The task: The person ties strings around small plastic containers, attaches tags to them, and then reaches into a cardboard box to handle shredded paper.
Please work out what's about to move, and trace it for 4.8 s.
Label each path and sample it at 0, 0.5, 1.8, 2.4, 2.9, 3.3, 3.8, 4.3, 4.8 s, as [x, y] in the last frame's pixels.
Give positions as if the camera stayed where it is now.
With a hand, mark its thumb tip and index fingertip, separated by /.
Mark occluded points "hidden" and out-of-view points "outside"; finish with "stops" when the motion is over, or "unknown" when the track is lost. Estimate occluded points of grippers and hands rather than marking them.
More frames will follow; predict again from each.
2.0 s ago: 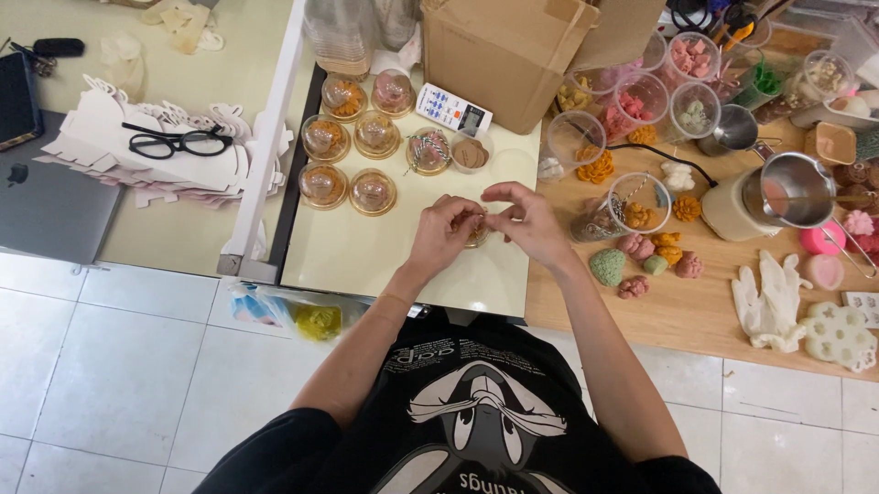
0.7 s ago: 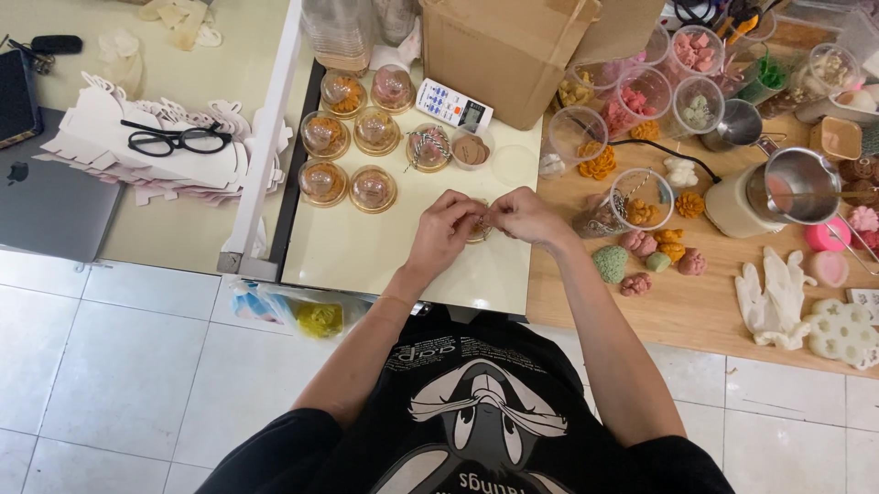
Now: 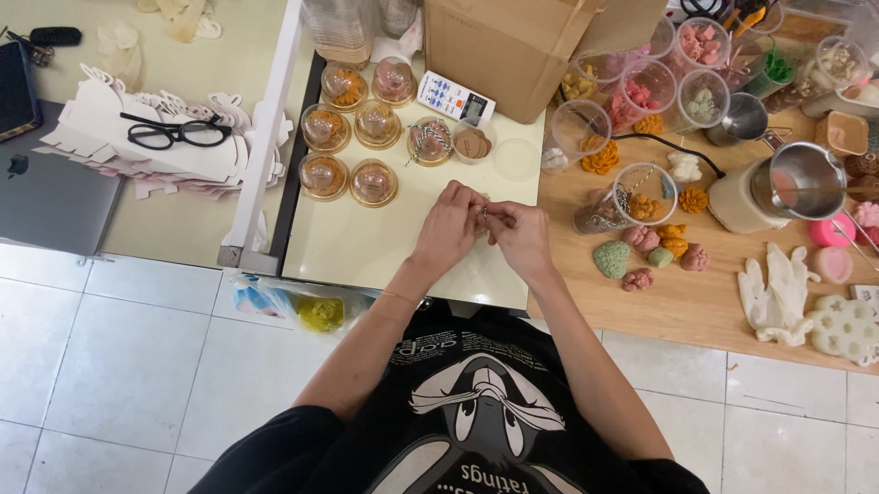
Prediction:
left hand: [475, 208]/[479, 204] [473, 205]/[474, 202] [482, 217]/[479, 208] [482, 208]/[479, 206] [482, 209]/[477, 208] [485, 212]/[478, 211] [482, 213]/[477, 211] [461, 214]/[456, 210] [491, 212]/[488, 204]
right hand: [487, 217]/[483, 209] [488, 209]/[486, 208] [493, 207]/[487, 209] [492, 206]/[491, 200] [491, 211]/[488, 203] [492, 206]/[490, 203] [495, 212]/[495, 208] [511, 207]/[512, 205] [505, 207]/[505, 205]

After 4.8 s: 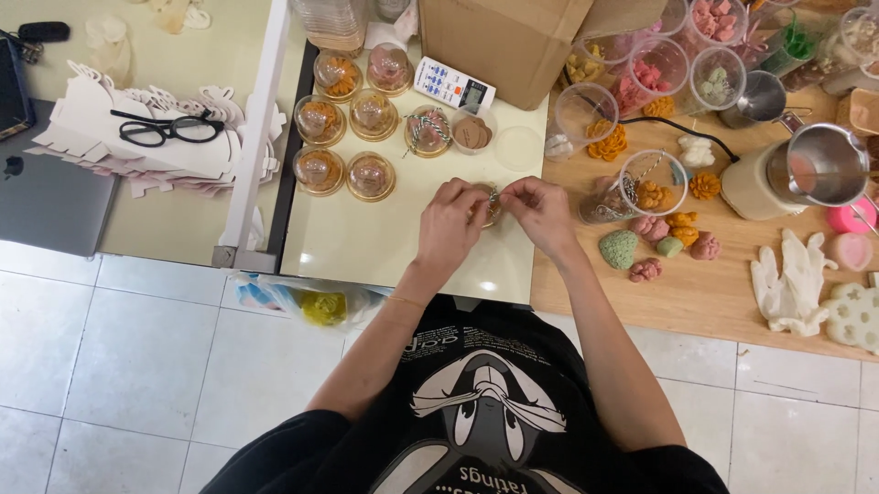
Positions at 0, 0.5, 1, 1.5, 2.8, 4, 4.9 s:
clear dome container with gold base and orange flower: [482, 204] [482, 204] [473, 205] [447, 186] [422, 168] stops
clear dome container with gold base and pink flower: [369, 176] [369, 176] [369, 176] [369, 176] [378, 205] [498, 206] [498, 206]
striped twine string: [493, 198] [490, 199] [477, 197] [453, 182] [423, 163] stops
striped twine string: hidden hidden hidden hidden hidden [678, 188] [670, 245]
left hand: [488, 206]/[485, 197] [475, 198]/[474, 196] [476, 233]/[449, 175] [445, 211]/[426, 167] [383, 224]/[368, 179] [639, 230]/[647, 185] [443, 179]/[437, 191]
right hand: [504, 198]/[504, 197] [508, 196]/[508, 193] [510, 227]/[508, 209] [483, 221]/[485, 192] [426, 223]/[428, 214] [694, 143]/[694, 145] outside

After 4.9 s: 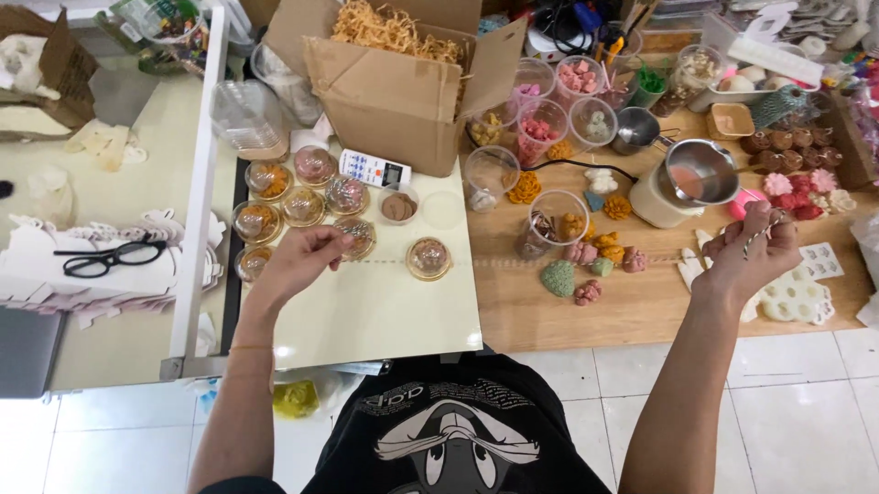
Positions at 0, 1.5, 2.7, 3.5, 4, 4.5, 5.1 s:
clear dome container with gold base and pink flower: [427, 258] [427, 258] [453, 150] [466, 130] [438, 154] [451, 177] [445, 177]
striped twine string: [549, 261] [410, 250] [423, 227] [408, 229] [411, 219] [414, 242] [409, 244]
left hand: [350, 242]/[349, 254] [392, 251]/[389, 247] [450, 180]/[428, 138] [465, 176]/[443, 117] [431, 185]/[421, 134] [454, 205]/[432, 168] [452, 203]/[425, 165]
right hand: [768, 199]/[752, 216] [445, 249]/[447, 253] [432, 204]/[428, 195] [427, 196]/[423, 191] [428, 211]/[440, 193] [424, 208]/[424, 189] [425, 220]/[439, 210]

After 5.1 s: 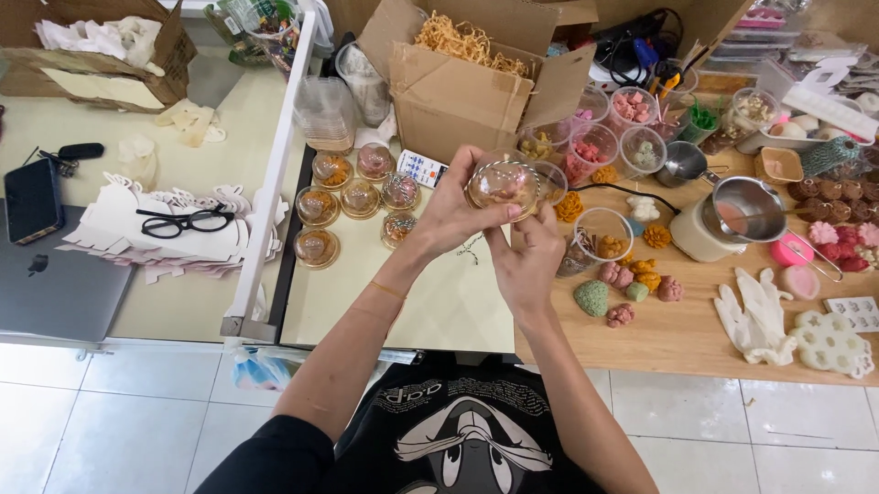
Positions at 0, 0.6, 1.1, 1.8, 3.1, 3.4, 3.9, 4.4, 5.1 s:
clear dome container with gold base and pink flower: [504, 187] [515, 170] [508, 165] [488, 227] [441, 240] [450, 235] [455, 243] [449, 255] [452, 268]
striped twine string: [471, 243] [482, 230] [471, 238] [508, 230] [444, 243] [451, 240] [457, 250] [459, 259] [458, 267]
left hand: [518, 208]/[496, 170] [527, 195]/[518, 148] [512, 186]/[507, 142] [490, 266]/[504, 205] [430, 226]/[433, 238] [434, 219]/[438, 231] [447, 225]/[445, 236] [462, 253]/[448, 250] [467, 266]/[456, 265]
right hand: [488, 222]/[503, 214] [521, 193]/[520, 190] [488, 215]/[502, 210] [560, 212]/[521, 225] [457, 262]/[461, 254] [464, 264]/[464, 268] [472, 272]/[469, 267] [466, 268]/[474, 269] [466, 283]/[461, 248]

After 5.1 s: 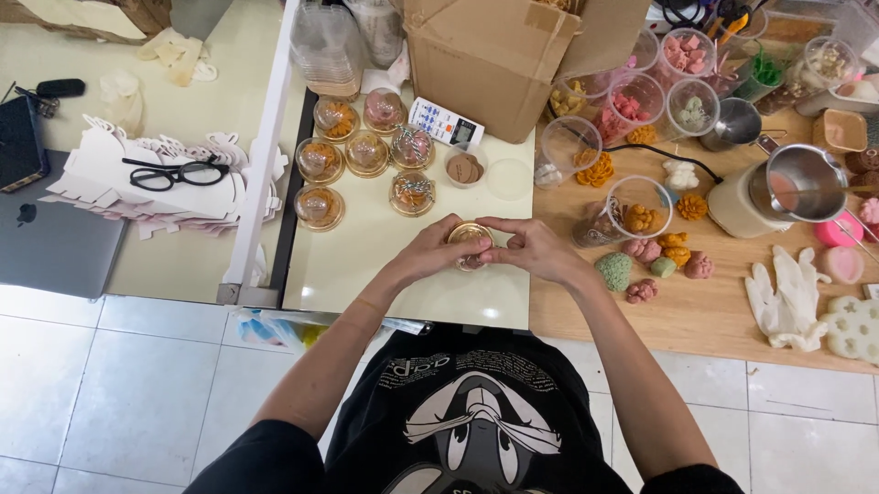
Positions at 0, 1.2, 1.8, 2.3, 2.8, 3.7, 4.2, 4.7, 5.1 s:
striped twine string: [475, 242] [480, 239] [480, 235] [457, 245] [475, 229] [502, 210] [510, 215] [516, 203] [506, 235]
left hand: [487, 243]/[473, 238] [498, 248]/[455, 226] [501, 251]/[453, 224] [427, 242]/[430, 253] [474, 245]/[496, 218] [501, 215]/[523, 207] [515, 227]/[521, 230] [504, 215]/[515, 212] [503, 223]/[510, 216]
right hand: [484, 261]/[480, 220] [490, 265]/[508, 239] [485, 263]/[484, 221] [482, 261]/[484, 222] [488, 266]/[500, 235] [485, 252]/[503, 241] [514, 193]/[502, 177] [532, 228]/[536, 186] [539, 226]/[528, 211]

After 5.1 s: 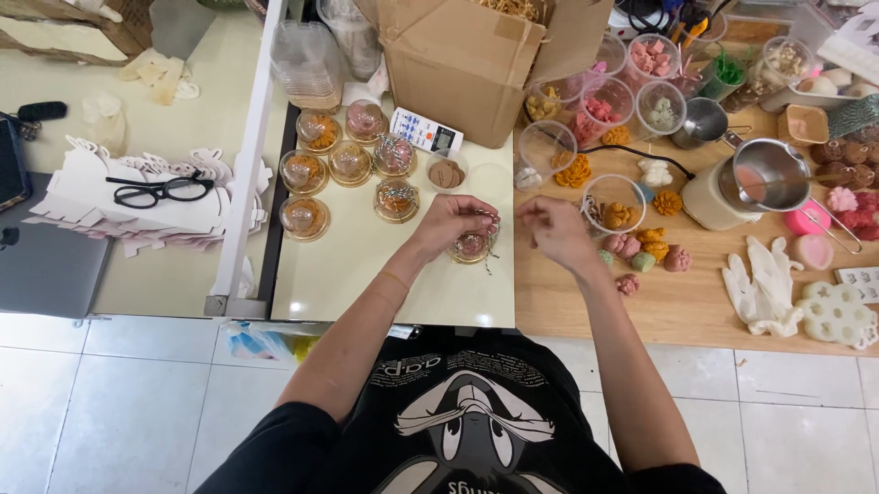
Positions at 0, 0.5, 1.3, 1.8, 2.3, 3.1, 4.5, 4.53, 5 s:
striped twine string: [492, 233] [490, 236] [482, 237] [465, 226] [473, 227] stops
left hand: [488, 221]/[495, 214] [483, 223]/[493, 215] [466, 230]/[471, 219] [448, 234]/[446, 219] [454, 234]/[459, 219] [453, 232]/[460, 218] [462, 213]/[450, 191] [465, 215]/[453, 196] [466, 218]/[466, 212]
right hand: [523, 223]/[512, 209] [495, 231]/[493, 225] [486, 216]/[480, 218] [500, 214]/[497, 220] [505, 200]/[505, 205] [492, 209]/[496, 215] [480, 244]/[490, 207] [479, 244]/[490, 209] [476, 247]/[487, 219]

